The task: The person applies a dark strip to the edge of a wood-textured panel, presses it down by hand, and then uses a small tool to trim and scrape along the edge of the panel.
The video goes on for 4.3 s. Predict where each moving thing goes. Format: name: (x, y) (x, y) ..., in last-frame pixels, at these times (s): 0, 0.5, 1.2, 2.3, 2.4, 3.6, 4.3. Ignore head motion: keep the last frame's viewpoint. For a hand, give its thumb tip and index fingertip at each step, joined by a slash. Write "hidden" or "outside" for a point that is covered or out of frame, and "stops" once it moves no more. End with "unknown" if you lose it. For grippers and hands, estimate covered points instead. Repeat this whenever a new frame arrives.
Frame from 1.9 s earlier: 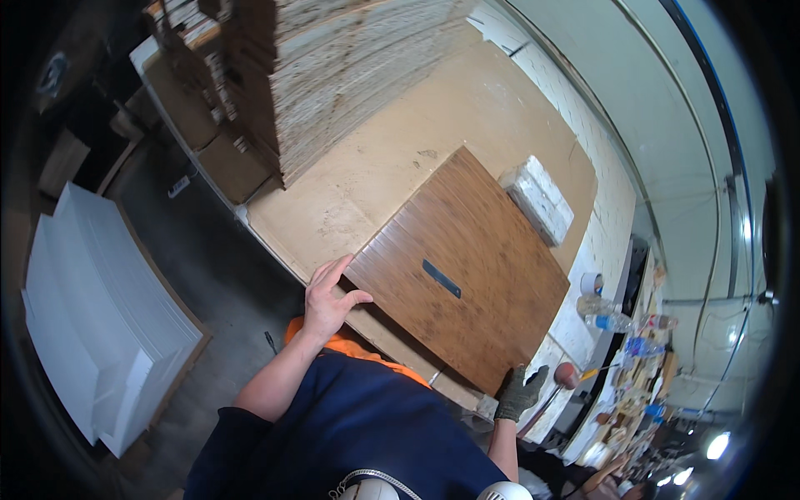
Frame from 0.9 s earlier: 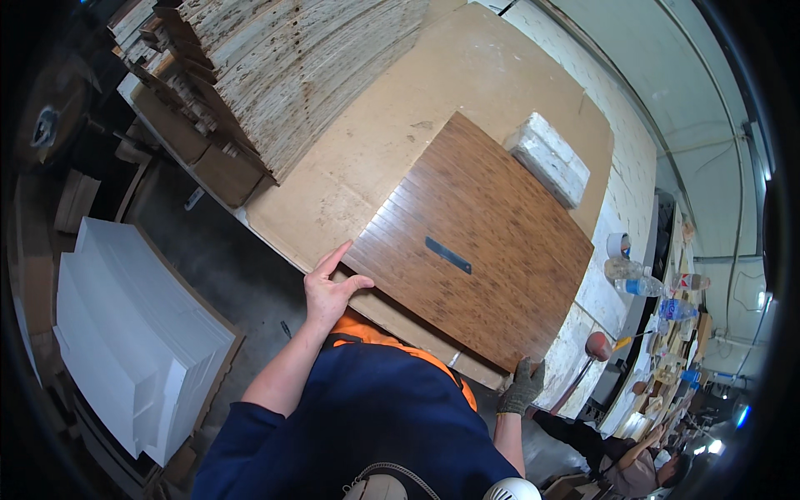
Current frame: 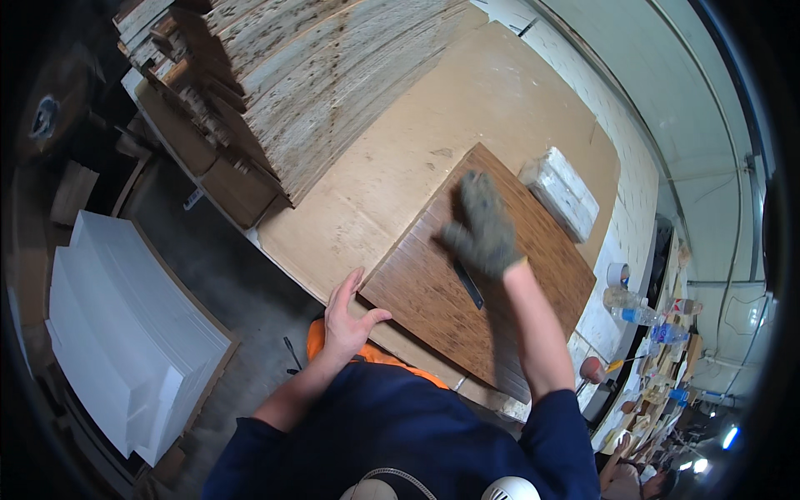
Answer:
left hand: (391, 315)/(358, 271) (396, 316)/(328, 274) (391, 314)/(325, 272) (463, 159)/(451, 136) (466, 159)/(460, 141) (458, 155)/(461, 145) (458, 155)/(460, 146)
right hand: (439, 234)/(467, 185) (413, 199)/(427, 195) (398, 256)/(395, 231) (557, 322)/(585, 320) (561, 317)/(580, 313) (556, 306)/(577, 286) (555, 305)/(578, 284)

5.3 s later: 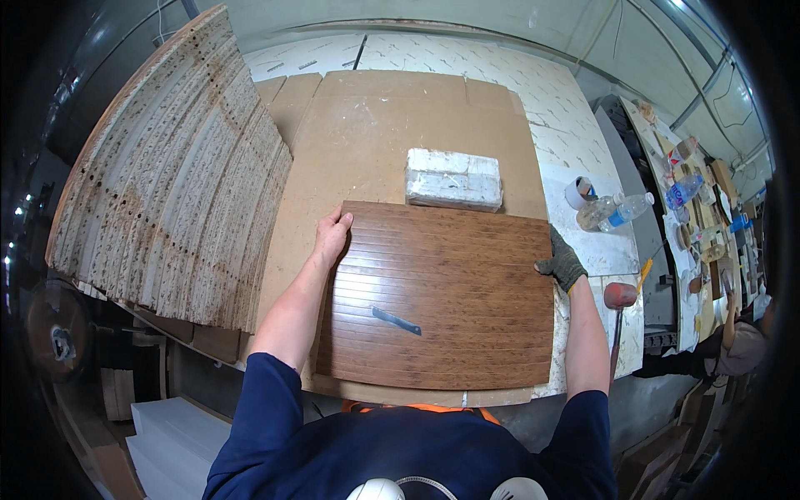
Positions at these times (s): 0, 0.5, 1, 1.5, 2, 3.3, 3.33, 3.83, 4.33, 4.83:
dark flat scraper blade: (396, 320) (396, 320) hidden hidden hidden (379, 237) (376, 231) (357, 184) stops
brown wood-textured slatted panel: (439, 296) (417, 294) stops
left hand: (350, 215)/(350, 205) (344, 234)/(340, 229) (414, 308)/(412, 293) (411, 294)/(408, 292) (407, 316)/(399, 294) (368, 387)/(368, 381) (369, 387)/(370, 379) (374, 373)/(373, 390) (386, 376)/(385, 377) (382, 373)/(376, 391)
right hand: (534, 269)/(542, 225) (492, 281)/(496, 257) (418, 319)/(414, 303) (420, 322)/(417, 300) (416, 329)/(399, 310) (386, 245)/(379, 233) (385, 237)/(380, 226) (364, 189)/(357, 181) stops

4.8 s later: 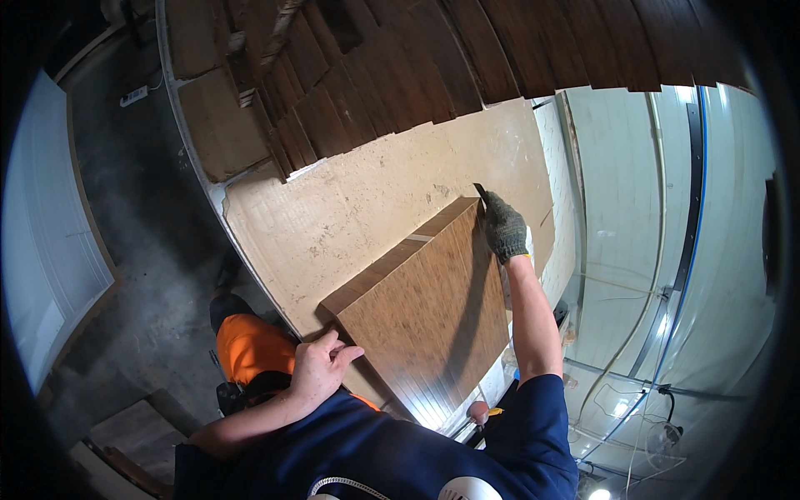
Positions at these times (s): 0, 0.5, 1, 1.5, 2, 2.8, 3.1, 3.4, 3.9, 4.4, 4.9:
dark flat scraper blade: (482, 194) (418, 268) (385, 298) (371, 307) (357, 316) (439, 223) (439, 222) (379, 315) (433, 261) (485, 204) (482, 194)
left hand: (360, 348)/(335, 358) (357, 350)/(336, 359) (358, 347)/(340, 357) (355, 348)/(342, 355) (363, 349)/(347, 345) (356, 353)/(346, 342) (365, 352)/(346, 331) (363, 353)/(347, 336) (364, 351)/(346, 332) (367, 353)/(350, 339) (359, 352)/(347, 345)
right hand: (485, 210)/(485, 195) (450, 261)/(436, 231) (413, 299)/(407, 286) (390, 319)/(380, 299) (383, 317)/(379, 288) (392, 332)/(385, 312) (437, 260)/(437, 234) (398, 335)/(389, 306) (415, 288)/(413, 265) (497, 224)/(494, 210) (495, 205)/(491, 195)

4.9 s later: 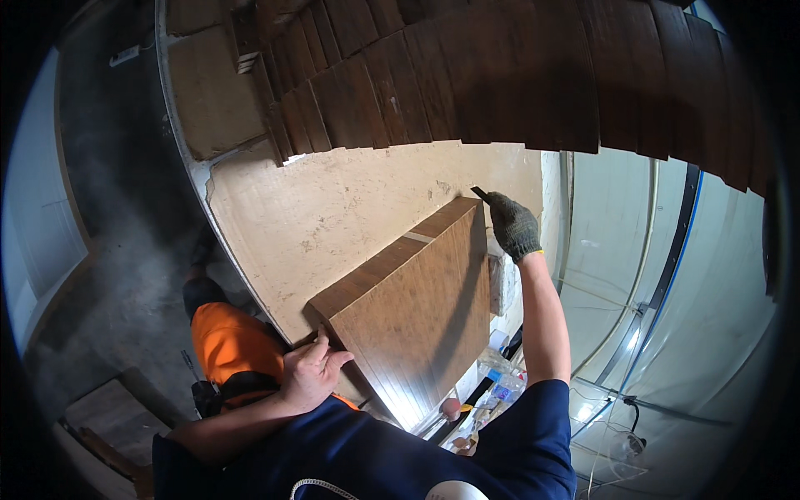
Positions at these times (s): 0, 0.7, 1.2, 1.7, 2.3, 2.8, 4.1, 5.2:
dark flat scraper blade: (481, 195) (433, 243) (412, 280) (476, 194) (398, 282) hidden (447, 323) (447, 323)
left hand: (344, 351)/(332, 344) (350, 355)/(328, 333) (352, 355)/(329, 332) (353, 355)/(329, 332) (349, 358)/(329, 333) (351, 357)/(331, 331) (346, 346)/(329, 324) (329, 351)/(324, 316)
right hand: (494, 208)/(491, 196) (457, 258)/(436, 240) (450, 264)/(434, 250) (487, 206)/(483, 196) (426, 287)/(413, 264) (437, 263)/(432, 244) (328, 366)/(316, 344) (450, 370)/(479, 362)

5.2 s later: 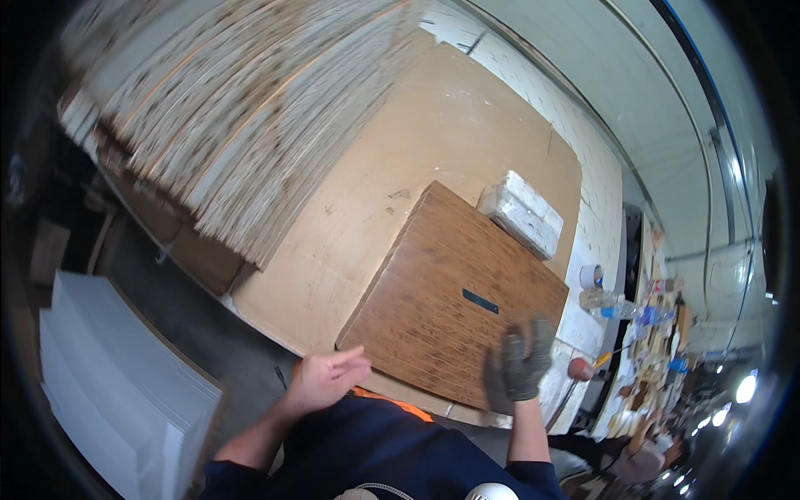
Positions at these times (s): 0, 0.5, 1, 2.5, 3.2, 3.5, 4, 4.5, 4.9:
dark flat scraper blade: (480, 301) (480, 301) (480, 301) (480, 301) (480, 301) (480, 301) (476, 296) (479, 285) (478, 280)
left hand: (363, 372)/(359, 348) (419, 207)/(407, 183) (414, 201)/(410, 180) (414, 205)/(412, 185) (418, 208)/(414, 172) (417, 207)/(413, 170) (384, 294)/(372, 259) (333, 337)/(314, 311) (334, 339)/(317, 314)
right hand: (510, 343)/(534, 321) (548, 324)/(562, 315) (541, 313)/(552, 298) (539, 310)/(552, 292) (537, 309)/(554, 283) (539, 310)/(553, 285) (481, 301)/(485, 287) (490, 297)/(491, 288) (492, 291)/(492, 280)

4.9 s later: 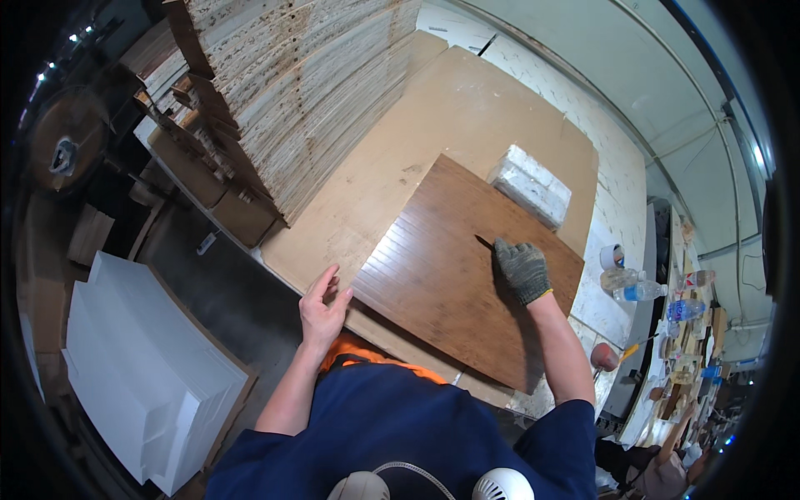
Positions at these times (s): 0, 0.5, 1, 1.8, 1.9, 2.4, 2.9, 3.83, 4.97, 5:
dark flat scraper blade: (486, 244) (406, 285) (451, 160) (454, 155) (456, 155) (456, 155) (443, 176) (448, 171) (436, 184) (433, 185)
left hand: (348, 293)/(335, 268) (413, 295)/(411, 291) (364, 314)/(365, 316) (391, 329)/(386, 331) stops
right hand: (503, 260)/(503, 249) (420, 300)/(418, 277) (457, 169)/(457, 158) (461, 162)/(462, 157) (462, 162)/(462, 157) (461, 163)/(461, 156) (456, 193)/(437, 177) (453, 183)/(448, 172) (452, 181)/(441, 168) (451, 184)/(438, 170)

